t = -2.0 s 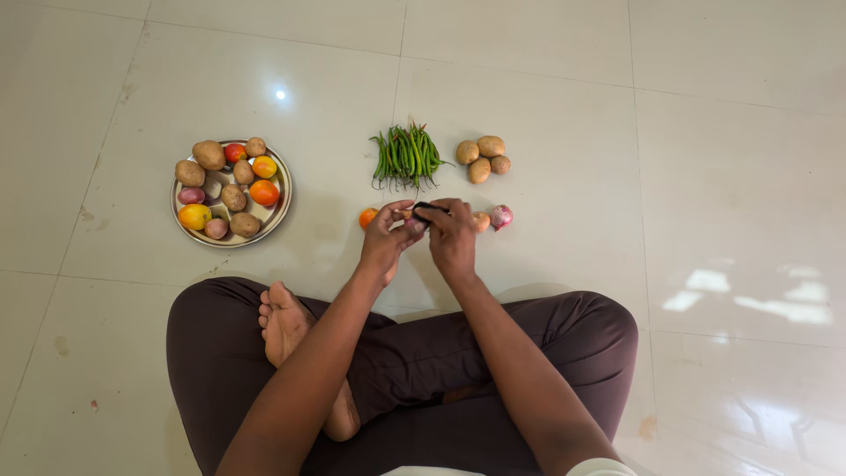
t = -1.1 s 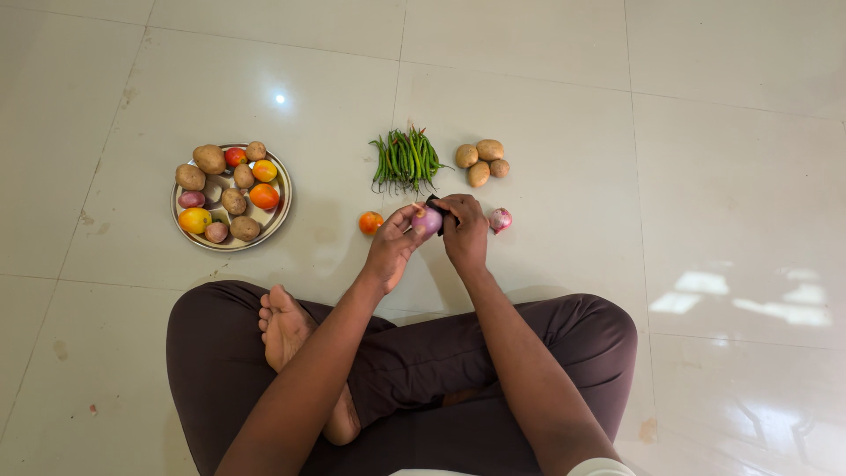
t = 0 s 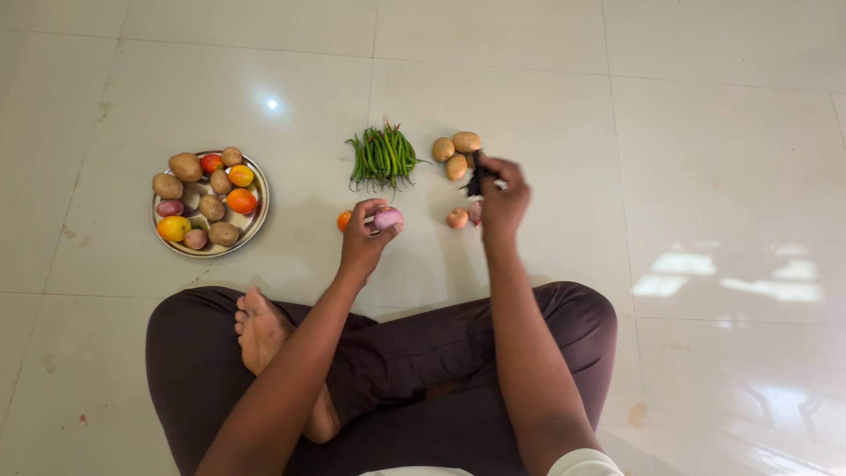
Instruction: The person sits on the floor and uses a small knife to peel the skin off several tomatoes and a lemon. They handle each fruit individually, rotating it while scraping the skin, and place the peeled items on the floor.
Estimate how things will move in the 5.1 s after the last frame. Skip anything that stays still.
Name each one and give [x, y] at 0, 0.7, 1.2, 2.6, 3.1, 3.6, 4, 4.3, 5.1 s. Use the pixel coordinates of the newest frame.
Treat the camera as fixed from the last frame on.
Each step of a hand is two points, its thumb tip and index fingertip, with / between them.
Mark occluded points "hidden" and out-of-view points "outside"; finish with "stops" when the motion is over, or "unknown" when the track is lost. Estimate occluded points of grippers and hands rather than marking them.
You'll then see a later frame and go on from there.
light purple onion: [387, 219] [456, 199] [475, 205] [469, 215] stops
small black cloth: [476, 175] [531, 164] [535, 167] [545, 178] [503, 227] [466, 269] [455, 240] [412, 216] [388, 210]
orange-red tomato: [242, 201] [242, 201] [242, 201] [242, 201] [242, 201] [340, 183] [287, 163] [235, 179] [383, 225]
left hand: [399, 228]/[383, 204] [461, 226]/[470, 199] [500, 232]/[488, 209] [410, 212]/[392, 188] [285, 183]/[279, 180] [338, 190]/[324, 170] [300, 173]/[277, 153] [236, 194]/[217, 169] [388, 224]/[378, 214]
right hand: [488, 175]/[485, 159] [540, 162]/[542, 149] [544, 163]/[546, 152] [555, 172]/[557, 161] [474, 334]/[470, 332] [474, 269]/[463, 265] [458, 231]/[452, 222] [421, 209]/[412, 199] [401, 224]/[388, 208]

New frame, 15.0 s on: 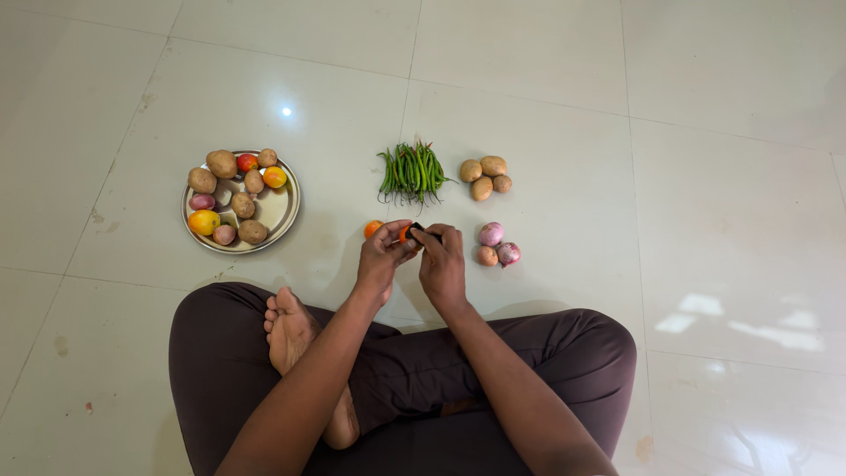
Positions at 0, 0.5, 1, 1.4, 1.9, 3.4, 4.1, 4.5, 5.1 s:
right hand: [427, 246]/[416, 231] [442, 237]/[432, 218] [440, 237]/[427, 218] [429, 243]/[423, 223] [427, 247]/[420, 225] [435, 237]/[423, 220] [441, 235]/[427, 217] [442, 236]/[426, 218] [431, 242]/[417, 224]

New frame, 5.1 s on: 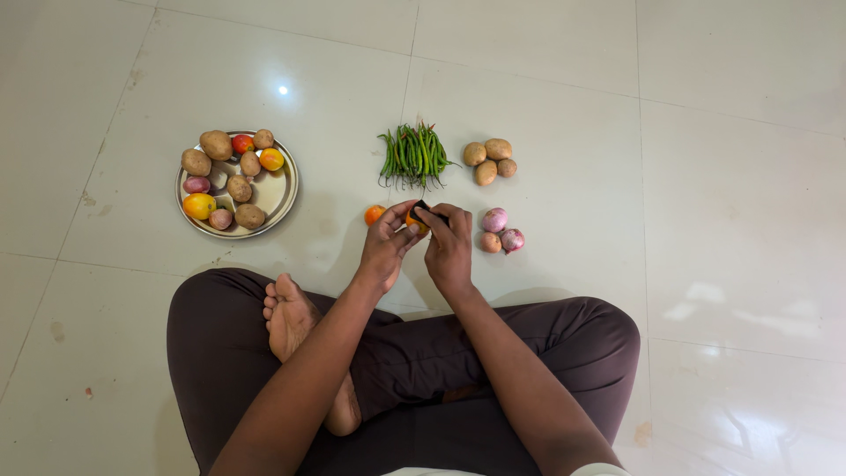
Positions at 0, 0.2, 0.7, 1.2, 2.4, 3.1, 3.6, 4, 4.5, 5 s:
right hand: [435, 229]/[420, 211] [440, 226]/[425, 209] [447, 223]/[435, 203] [447, 221]/[433, 201] [435, 230]/[424, 208] [445, 223]/[436, 205] [442, 222]/[429, 200] [431, 230]/[417, 213] [443, 224]/[430, 205] [428, 233]/[416, 214]

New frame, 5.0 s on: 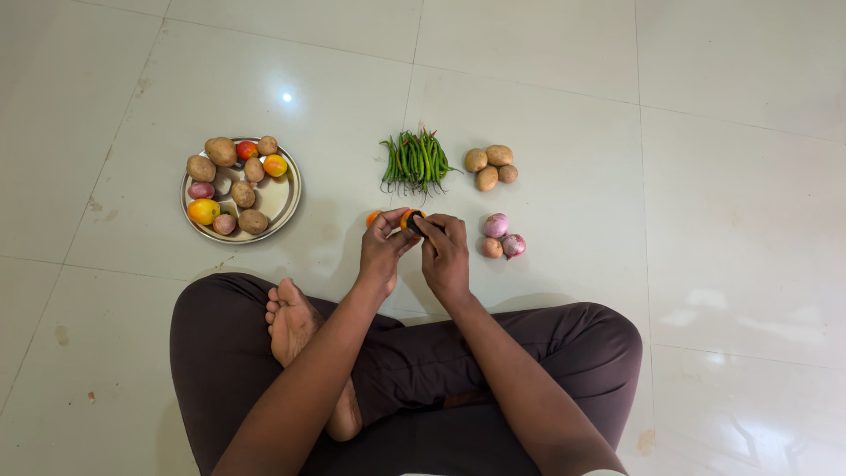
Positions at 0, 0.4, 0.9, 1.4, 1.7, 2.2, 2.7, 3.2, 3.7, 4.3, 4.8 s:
small black cloth: [415, 222] [437, 221] [414, 222] [433, 211] [432, 216] [422, 218] [435, 213] [416, 221] [433, 212] [418, 220] [435, 216]
orange-red tomato: [410, 219] [426, 227] [413, 218] [427, 227] [417, 221] [414, 223] [429, 230] [414, 217] [426, 228] [415, 224] [422, 225]
left hand: [413, 227]/[407, 211] [423, 235]/[422, 212] [416, 230]/[408, 207] [424, 235]/[424, 209] [416, 227]/[413, 207] [417, 230]/[412, 213] [423, 237]/[426, 212] [412, 227]/[408, 211] [421, 233]/[422, 212] [416, 231]/[414, 214] [417, 234]/[421, 207]
right hand: [430, 237]/[418, 219] [444, 227]/[433, 210] [429, 239]/[414, 220] [447, 228]/[434, 206] [441, 230]/[432, 209] [435, 236]/[422, 216] [450, 229]/[434, 210] [427, 240]/[414, 218] [444, 230]/[434, 208] [431, 236]/[419, 216] [448, 227]/[432, 206]

